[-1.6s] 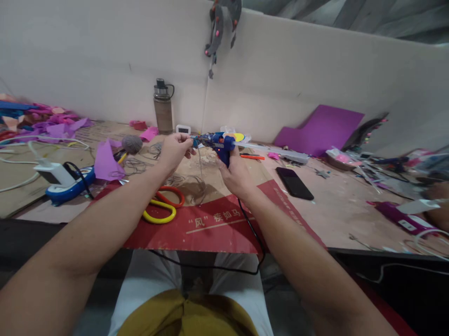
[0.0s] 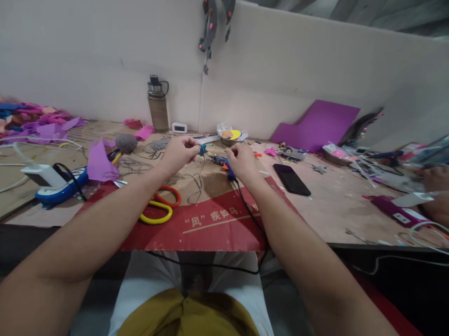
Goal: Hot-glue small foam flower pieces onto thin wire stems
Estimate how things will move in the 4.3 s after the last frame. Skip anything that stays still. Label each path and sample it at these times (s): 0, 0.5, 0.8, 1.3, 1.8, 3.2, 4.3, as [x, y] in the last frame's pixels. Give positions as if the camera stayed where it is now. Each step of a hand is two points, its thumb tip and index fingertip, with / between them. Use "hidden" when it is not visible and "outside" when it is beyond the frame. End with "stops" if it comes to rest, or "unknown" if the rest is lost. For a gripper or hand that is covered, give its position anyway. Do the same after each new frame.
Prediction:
left hand: [200, 150]/[199, 149] [202, 151]/[201, 150] [205, 151]/[205, 150] [207, 153]/[207, 152] [208, 152]/[210, 152] [207, 151]/[207, 152] [210, 156]/[208, 156]
right hand: [225, 149]/[228, 154] [210, 154]/[212, 151] [211, 151]/[212, 152] [212, 150]/[214, 151] [212, 149]/[214, 150] [213, 152]/[213, 153] [212, 153]/[212, 154]

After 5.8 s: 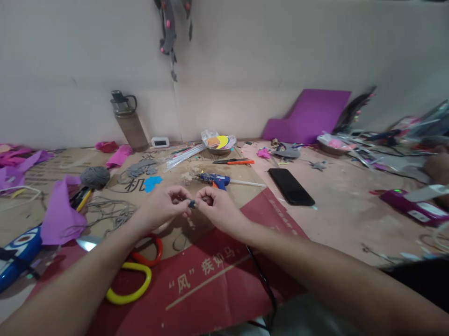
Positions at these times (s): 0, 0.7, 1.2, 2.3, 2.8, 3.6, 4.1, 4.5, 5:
small blue foam flower on a thin gray strand: [192, 203] [196, 208] [196, 210] [198, 209] [199, 210] [198, 209] [199, 210] [195, 205] [183, 190]
left hand: [194, 203]/[192, 203] [196, 208]/[195, 209] [200, 206]/[197, 208] [200, 208]/[200, 206] [199, 209]/[200, 206] [201, 207]/[197, 208] [199, 208]/[199, 208] [194, 204]/[195, 205] [183, 186]/[183, 187]
right hand: [197, 202]/[197, 204] [199, 207]/[202, 209] [200, 207]/[203, 209] [200, 204]/[204, 207] [201, 205]/[205, 208] [201, 203]/[203, 206] [202, 205]/[204, 209] [200, 204]/[201, 200] [195, 216]/[193, 220]

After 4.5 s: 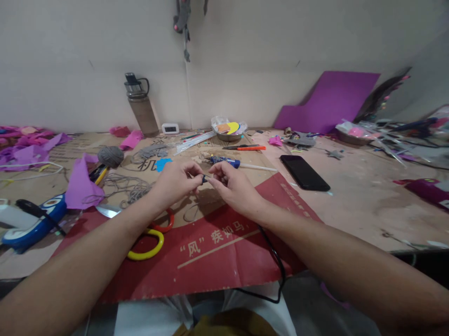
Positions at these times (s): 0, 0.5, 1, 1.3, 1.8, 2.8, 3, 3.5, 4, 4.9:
blue hot glue gun: [227, 162] [227, 162] [227, 162] [227, 162] [227, 165] [224, 140] [224, 141] [221, 144] stops
small blue foam flower on a thin gray strand: [204, 179] [192, 165] [177, 149] [143, 132] [166, 139] [176, 149] [179, 150] [184, 153] stops
left hand: [203, 178]/[204, 180] [192, 160]/[193, 163] [173, 145]/[172, 145] [138, 131]/[138, 130] [161, 136]/[160, 136] [174, 144]/[174, 148] [177, 146]/[177, 150] [182, 148]/[182, 152] stops
right hand: [209, 178]/[210, 175] [204, 189]/[202, 193] [194, 228]/[190, 231] [185, 235]/[184, 234] [221, 169]/[228, 169] [222, 162]/[225, 148] [220, 162]/[222, 151] [220, 165]/[218, 151] stops

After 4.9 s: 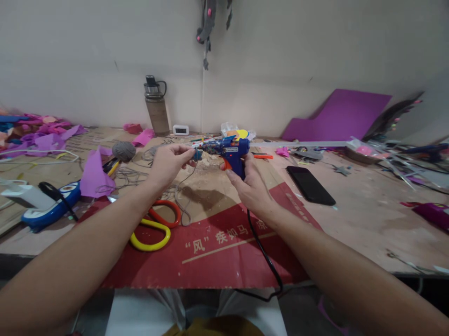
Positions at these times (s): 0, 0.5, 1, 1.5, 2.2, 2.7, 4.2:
blue hot glue gun: [232, 149] [232, 150] [233, 149] [234, 157] [245, 167] stops
right hand: [229, 169]/[229, 154] [229, 169]/[229, 153] [229, 170]/[230, 152] [233, 169]/[237, 168] [199, 166]/[211, 156] [206, 157]/[208, 155] [205, 155]/[207, 160]

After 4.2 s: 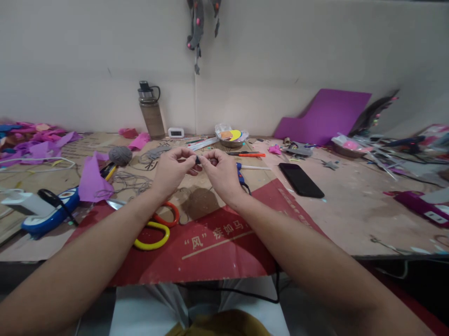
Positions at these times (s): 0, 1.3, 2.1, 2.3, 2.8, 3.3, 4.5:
small blue foam flower on a thin gray strand: [198, 161] [201, 165] [201, 167] [204, 166] [202, 172] [199, 169] [202, 173]
left hand: [199, 157]/[197, 158] [202, 163]/[200, 166] [203, 164]/[200, 167] [204, 162]/[201, 169] [202, 168]/[198, 175] [198, 170]/[196, 172] [199, 173]/[197, 176]
right hand: [200, 156]/[202, 161] [203, 162]/[205, 164] [203, 163]/[206, 166] [205, 163]/[207, 166] [204, 170]/[204, 172] [202, 169]/[204, 163] [204, 169]/[202, 171]

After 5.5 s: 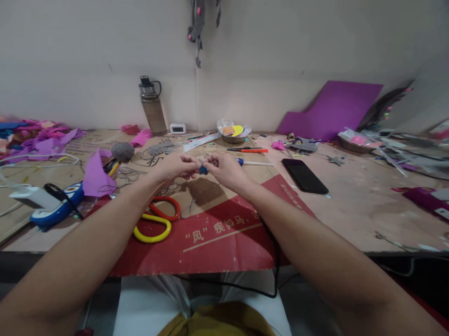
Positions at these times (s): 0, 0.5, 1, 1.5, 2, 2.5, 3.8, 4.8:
small blue foam flower on a thin gray strand: [203, 169] [202, 170] [201, 168] [200, 158] [200, 154] [206, 156] [195, 151] [195, 147]
left hand: [203, 167]/[200, 171] [200, 169]/[199, 171] [201, 165]/[198, 169] [198, 158]/[195, 162] [198, 154]/[195, 159] [200, 155]/[200, 160] [194, 155]/[192, 160] [193, 152]/[191, 157]

